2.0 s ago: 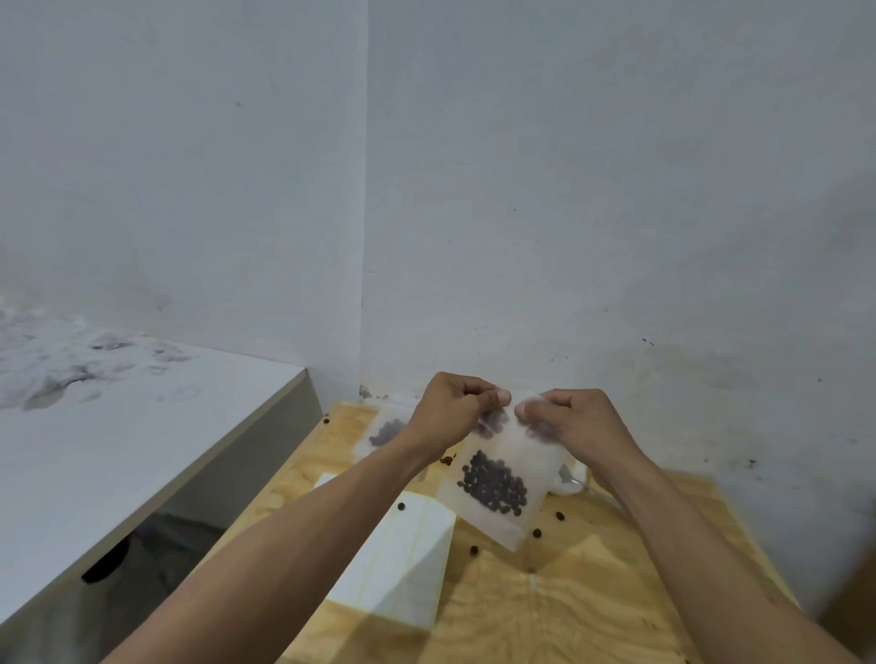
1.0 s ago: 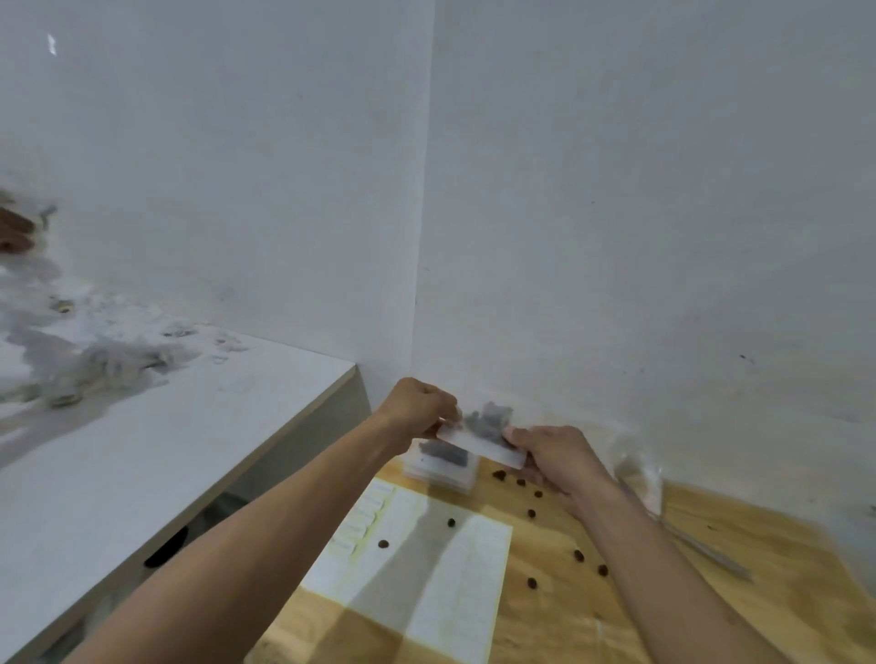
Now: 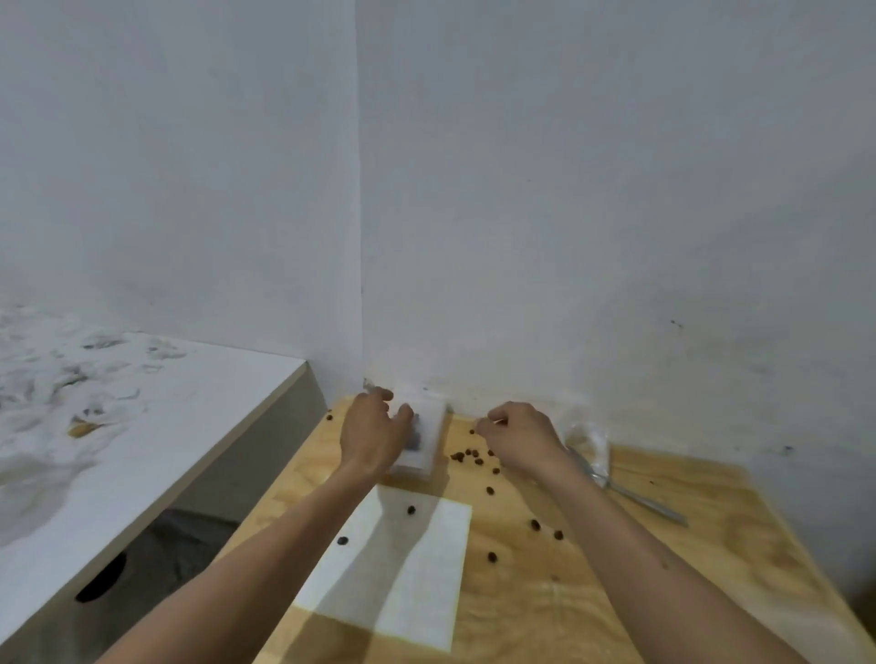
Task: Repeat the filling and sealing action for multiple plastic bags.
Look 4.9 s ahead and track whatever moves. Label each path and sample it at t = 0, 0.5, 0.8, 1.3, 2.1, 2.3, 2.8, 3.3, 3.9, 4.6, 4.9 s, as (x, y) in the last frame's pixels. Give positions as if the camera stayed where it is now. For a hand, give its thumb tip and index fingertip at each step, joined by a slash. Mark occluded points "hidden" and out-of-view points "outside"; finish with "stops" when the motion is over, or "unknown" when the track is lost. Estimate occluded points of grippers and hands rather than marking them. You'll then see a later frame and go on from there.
translucent zip bag: hidden outside outside outside (611, 456) (609, 418) (614, 440) (610, 456) (594, 421) (583, 430) (582, 439)
left hand: (403, 403)/(389, 395) (707, 554)/(678, 523) outside/(747, 604) (798, 661)/(737, 583) (596, 402)/(609, 403) (625, 405)/(602, 392) (586, 389)/(595, 405) (556, 389)/(556, 420) (611, 470)/(592, 348) (599, 474)/(577, 379) (603, 464)/(573, 398)
right hand: (478, 415)/(491, 412) (767, 555)/(781, 565) outside (850, 633)/(850, 644) (646, 388)/(631, 416) (630, 383)/(619, 405) (609, 366)/(601, 396) (602, 398)/(603, 420) (611, 403)/(582, 397) (579, 423)/(605, 435) (587, 425)/(588, 430)

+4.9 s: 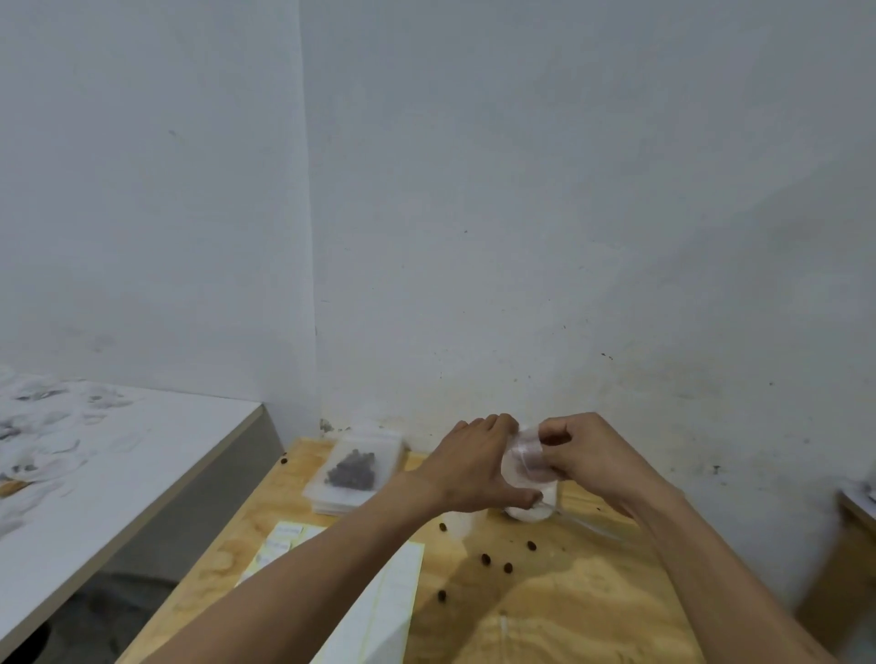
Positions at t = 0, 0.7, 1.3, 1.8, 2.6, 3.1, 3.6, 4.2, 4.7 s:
translucent zip bag: (520, 468) (489, 526) (478, 509) (490, 502) (461, 509) (459, 504) (443, 507) (471, 513) (481, 496)
metal spoon: (575, 519) (578, 517) (569, 467) (557, 505) (549, 507) (577, 459) (562, 439) (569, 497) (566, 512)
left hand: (539, 491)/(512, 429) (569, 488)/(524, 469) (532, 450)/(501, 463) (548, 443)/(515, 465) (530, 480)/(498, 475) (513, 509)/(489, 452) (507, 477)/(482, 462) (538, 476)/(514, 476) (559, 465)/(509, 452)
right hand: (523, 454)/(524, 459) (603, 517)/(605, 540) (595, 466)/(587, 465) (592, 486)/(589, 517) (589, 512)/(573, 519) (628, 453)/(615, 468) (608, 425)/(591, 428) (609, 486)/(599, 513) (600, 503)/(581, 526)

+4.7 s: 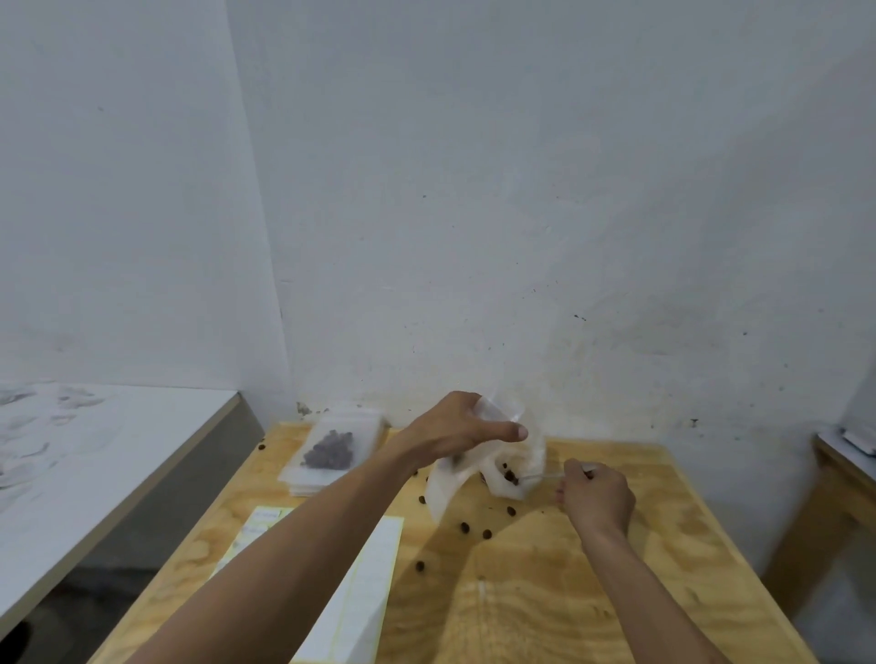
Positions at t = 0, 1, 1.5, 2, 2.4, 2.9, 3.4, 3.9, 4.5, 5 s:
translucent zip bag: (452, 467) (415, 483) (412, 468) (422, 474) (427, 477) (422, 473) (429, 470) (435, 467) (416, 477) (431, 482)
metal spoon: (542, 476) (531, 417) (511, 385) (505, 452) (511, 461) (514, 462) (528, 455) (516, 471) (536, 399) (523, 369)
clear plastic bowl: (511, 457) (479, 453) stops
left hand: (528, 430)/(477, 422) (477, 459)/(446, 448) (462, 420)/(448, 421) (481, 430)/(463, 432) (483, 441)/(462, 454) (471, 428)/(458, 441) (475, 423)/(454, 447) (485, 426)/(455, 444) (468, 431)/(446, 422) (482, 428)/(446, 427)
right hand: (576, 465)/(557, 488) (577, 409)/(565, 424) (556, 366)/(539, 370) (538, 432)/(523, 453) (538, 445)/(521, 471) (552, 465)/(536, 470) (560, 447)/(541, 465) (554, 480)/(541, 484) (581, 401)/(571, 410) (566, 347)/(548, 352)

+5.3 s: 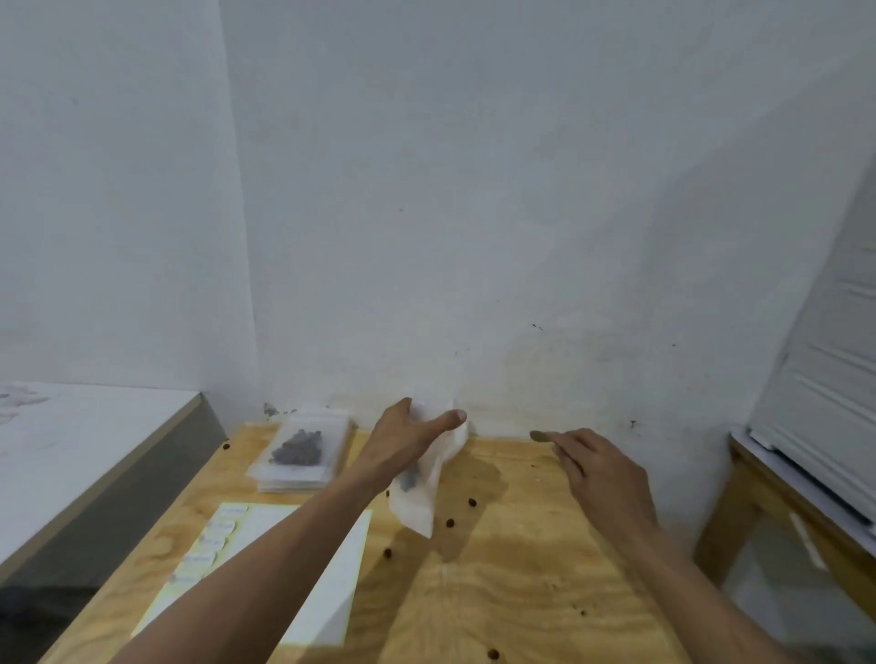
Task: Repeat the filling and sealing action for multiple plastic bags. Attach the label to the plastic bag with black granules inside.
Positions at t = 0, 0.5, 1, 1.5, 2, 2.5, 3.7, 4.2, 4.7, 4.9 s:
translucent zip bag: (420, 472) (439, 473) (442, 474) (439, 451) (397, 484) (345, 483) (110, 468) (117, 464) (203, 466) (241, 456)
metal spoon: (553, 440) (565, 494) (572, 506) (568, 503) (564, 501) stops
small white label: hidden hidden hidden hidden hidden hidden (218, 519) (222, 512) (228, 433) (254, 410)
left hand: (461, 412)/(430, 425) (484, 415)/(450, 426) (488, 413)/(452, 423) (440, 372)/(442, 385) (416, 401)/(414, 413) (358, 406)/(359, 423) (96, 411)/(109, 416) (101, 413)/(115, 421) (195, 403)/(201, 413) (233, 394)/(240, 401)
right hand: (563, 449)/(548, 441) (574, 528)/(558, 500) (580, 499)/(561, 483) (461, 448)/(456, 436) (427, 412)/(427, 418) (388, 424)/(400, 446) (245, 510)/(253, 522) (243, 489)/(253, 506) (248, 431)/(254, 425) (276, 406)/(278, 404)

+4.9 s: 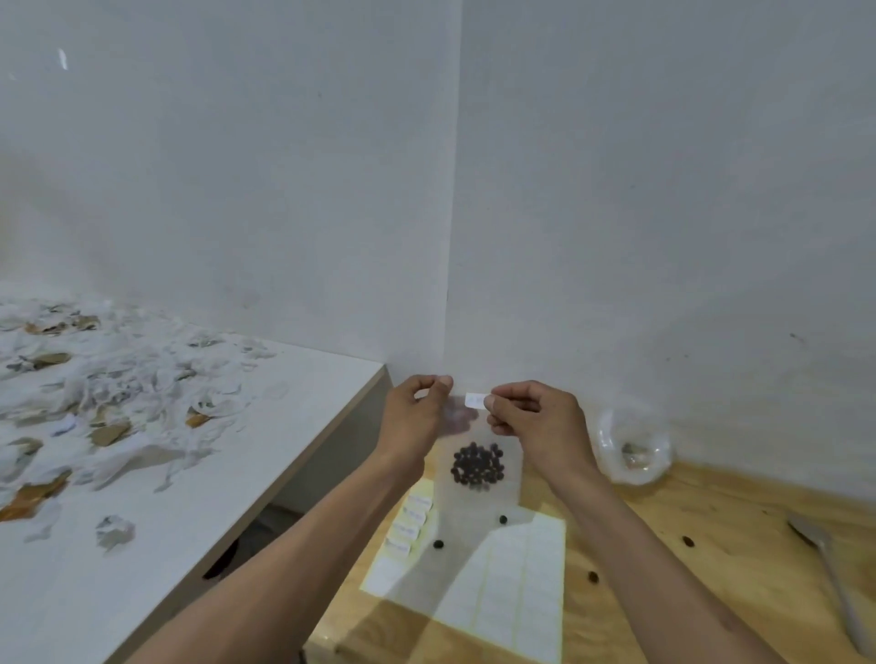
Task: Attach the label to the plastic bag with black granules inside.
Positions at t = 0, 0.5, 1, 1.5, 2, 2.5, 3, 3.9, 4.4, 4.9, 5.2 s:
translucent zip bag with coffee beans: (484, 440) (484, 440) (484, 440) (484, 440) (484, 440) (484, 440) (484, 440) (484, 440) (501, 440) (467, 412) (419, 412)
translucent zip bag: (479, 452) (526, 444) (591, 457) (681, 488) (870, 516) outside (872, 547) outside stops
small white label: (476, 401) (523, 396) (586, 407) (665, 436) (822, 458) outside (853, 516) stops
left hand: (447, 380)/(450, 387) (521, 390)/(509, 387) (585, 407)/(574, 395) (654, 437)/(643, 426) (806, 474)/(779, 467) (858, 528)/(835, 488) (814, 520)/(812, 528) (559, 378)/(547, 370) (483, 433)/(484, 430) (443, 371)/(444, 382) (395, 373)/(394, 379)
right hand: (491, 399)/(493, 397) (532, 391)/(538, 393) (592, 407)/(593, 407) (673, 432)/(673, 432) (863, 495)/(866, 480) outside outside (618, 419)/(604, 423) (517, 453)/(519, 461) (502, 445)/(508, 441) (438, 498)/(452, 515)

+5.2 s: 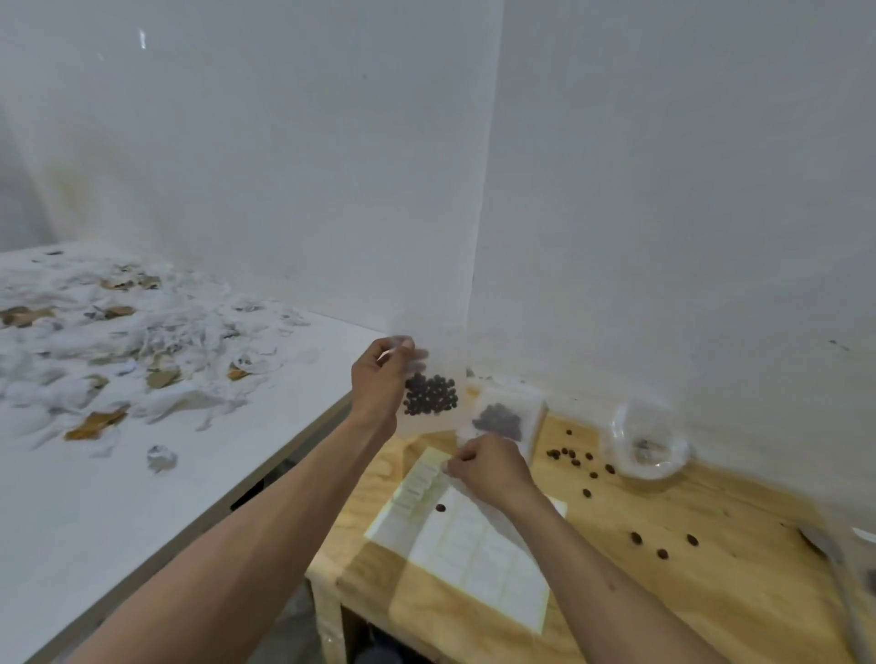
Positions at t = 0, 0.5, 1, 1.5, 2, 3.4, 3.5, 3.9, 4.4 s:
translucent zip bag with coffee beans: (434, 383) (420, 391) (489, 413) (609, 441) (641, 452) (823, 505) (869, 524) outside outside
small white label: (430, 470) (427, 463) (498, 386) (614, 390) (655, 403) (830, 457) outside outside outside
left hand: (413, 343)/(413, 350) (398, 350)/(400, 359) (467, 355)/(471, 360) (596, 375)/(602, 384) (652, 389)/(650, 396) (779, 483)/(752, 443) (827, 501)/(792, 457) (875, 553)/(866, 544) (859, 542)/(864, 544)
right hand: (444, 466)/(456, 483) (435, 456)/(442, 472) (511, 389)/(511, 387) (631, 388)/(635, 388) (664, 396)/(665, 399) (862, 499)/outside outside outside outside

